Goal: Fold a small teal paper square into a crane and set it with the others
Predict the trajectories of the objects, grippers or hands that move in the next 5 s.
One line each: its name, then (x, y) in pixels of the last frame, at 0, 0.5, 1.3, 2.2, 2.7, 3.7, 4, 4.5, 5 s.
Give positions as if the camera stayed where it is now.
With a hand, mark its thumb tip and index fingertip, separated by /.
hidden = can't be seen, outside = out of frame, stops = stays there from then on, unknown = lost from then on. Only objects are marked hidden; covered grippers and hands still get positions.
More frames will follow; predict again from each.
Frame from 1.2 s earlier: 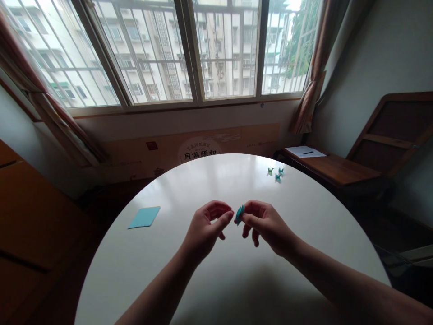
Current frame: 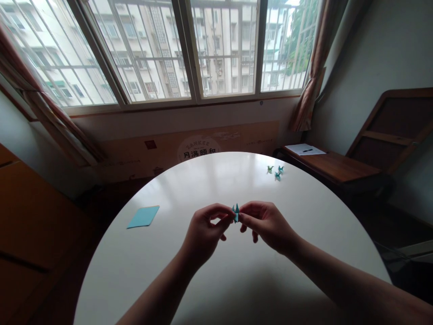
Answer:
left hand: (237, 217)/(236, 218) (234, 218)/(236, 222) (237, 217)/(237, 221) (236, 216)/(236, 218) (224, 206)/(228, 215) (230, 212)/(228, 216) (230, 211)/(230, 213) (234, 215)/(235, 217) (232, 216)/(235, 218)

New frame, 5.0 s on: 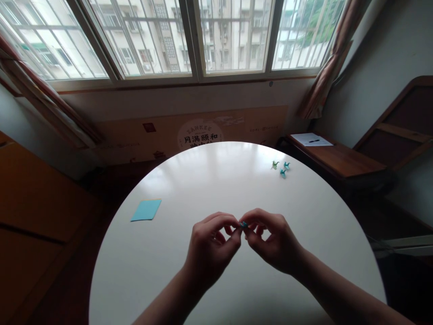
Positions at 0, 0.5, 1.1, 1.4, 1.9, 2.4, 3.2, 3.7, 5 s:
left hand: (238, 229)/(241, 231) (238, 223)/(237, 223) (235, 221)/(239, 223) (239, 222)/(238, 223) (237, 220)/(239, 222) (241, 222)/(241, 223) (235, 235)/(239, 236) (237, 234)/(243, 234) (233, 223)/(234, 222)
right hand: (247, 232)/(241, 230) (241, 227)/(239, 226) (239, 228)/(235, 224) (238, 229)/(236, 228) (239, 226)/(237, 225) (243, 226)/(244, 228) (242, 232)/(242, 236) (243, 231)/(249, 236) (245, 228)/(248, 234)

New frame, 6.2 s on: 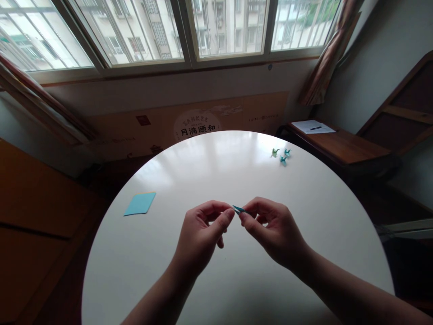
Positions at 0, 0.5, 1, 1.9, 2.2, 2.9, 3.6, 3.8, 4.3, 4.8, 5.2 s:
teal folded paper crane: (239, 209) (239, 209) (234, 210) (232, 211) (233, 216) (232, 211) (233, 214) (233, 215) (235, 214) (236, 221) (245, 228)
left hand: (235, 210)/(236, 215) (231, 206)/(229, 212) (234, 209)/(233, 216) (236, 214)/(234, 216) (234, 215)/(233, 214) (233, 216)/(235, 215) (233, 217)/(235, 216) (233, 216)/(234, 218) (233, 214)/(233, 217) (233, 218)/(234, 228) (229, 212)/(232, 219)
right hand: (238, 216)/(237, 223) (237, 214)/(241, 226) (234, 218)/(233, 224) (237, 212)/(235, 217) (235, 219)/(234, 213) (232, 219)/(233, 216) (231, 225)/(231, 221) (231, 225)/(231, 221) (229, 225)/(231, 222) (235, 225)/(233, 230) (243, 226)/(244, 226)

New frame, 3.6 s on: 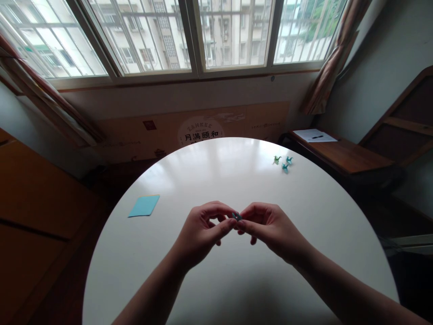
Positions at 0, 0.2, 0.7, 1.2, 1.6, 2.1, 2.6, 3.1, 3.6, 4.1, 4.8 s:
teal folded paper crane: (237, 218) (237, 218) (239, 218) (240, 224) (249, 232) (244, 233) (241, 224) (244, 227) (240, 224) (243, 228) (242, 224)
left hand: (237, 221)/(239, 220) (237, 219)/(238, 221) (237, 217)/(237, 220) (237, 221)/(238, 232) (234, 215)/(236, 222) (240, 223)/(239, 227) (237, 227)/(236, 231) (236, 229)/(235, 233) (237, 222)/(233, 226) (241, 230)/(236, 234) (239, 222)/(237, 222)
right hand: (236, 228)/(235, 225) (236, 228)/(235, 225) (234, 228)/(235, 226) (239, 229)/(237, 233) (247, 229)/(247, 229) (240, 237)/(241, 238) (238, 231)/(240, 234) (243, 234)/(246, 238) (241, 228)/(242, 233) (242, 237)/(241, 239) (239, 222)/(241, 230)

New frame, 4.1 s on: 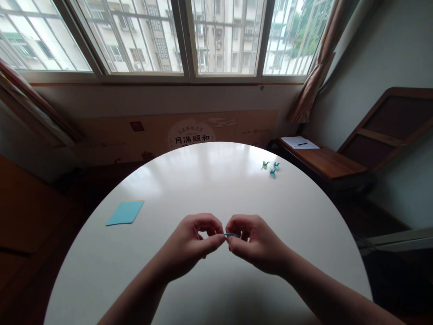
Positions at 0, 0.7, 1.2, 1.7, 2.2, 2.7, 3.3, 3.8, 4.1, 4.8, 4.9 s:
teal folded paper crane: (231, 236) (229, 232) (228, 235) (227, 237) (228, 240) (225, 234) (230, 227) (226, 226) (226, 226) (229, 229) (229, 229)
left hand: (228, 237)/(224, 242) (226, 229)/(224, 229) (228, 232)/(224, 232) (226, 234)/(222, 234) (221, 240)/(219, 242) (218, 238)/(223, 241) (216, 226)/(221, 228) (213, 223)/(217, 225) (218, 229)/(223, 233) (218, 234)/(228, 236) (219, 236)/(232, 236)
right hand: (229, 245)/(228, 247) (226, 229)/(228, 237) (226, 234)/(228, 242) (226, 234)/(228, 243) (223, 236)/(227, 243) (224, 238)/(223, 239) (230, 219)/(222, 231) (227, 223)/(220, 231) (224, 232)/(224, 235) stops

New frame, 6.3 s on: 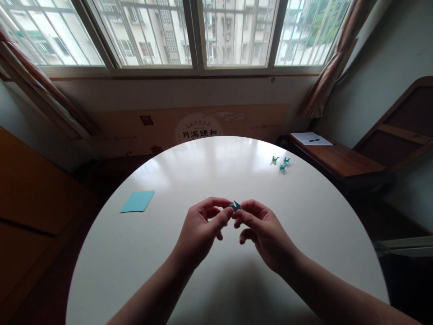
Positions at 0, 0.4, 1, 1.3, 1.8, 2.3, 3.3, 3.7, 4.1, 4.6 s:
teal folded paper crane: (235, 207) (235, 216) (234, 213) (236, 218) (236, 224) (234, 225) (244, 221) (248, 218) (251, 204) (240, 210)
left hand: (235, 210)/(233, 211) (233, 211)/(231, 216) (232, 214)/(232, 213) (233, 220)/(231, 222) (230, 225)/(232, 228) (225, 227)/(230, 230) (231, 226)/(238, 234) (235, 225)/(243, 229) (233, 216)/(237, 210) (236, 211)/(235, 218)
right hand: (236, 214)/(238, 215) (240, 211)/(233, 220) (236, 221)/(235, 209) (233, 226)/(232, 225) (234, 227)/(235, 232) (233, 230)/(235, 235) (239, 229)/(239, 228) (241, 224)/(243, 227) (247, 208)/(244, 207) (238, 218)/(240, 214)

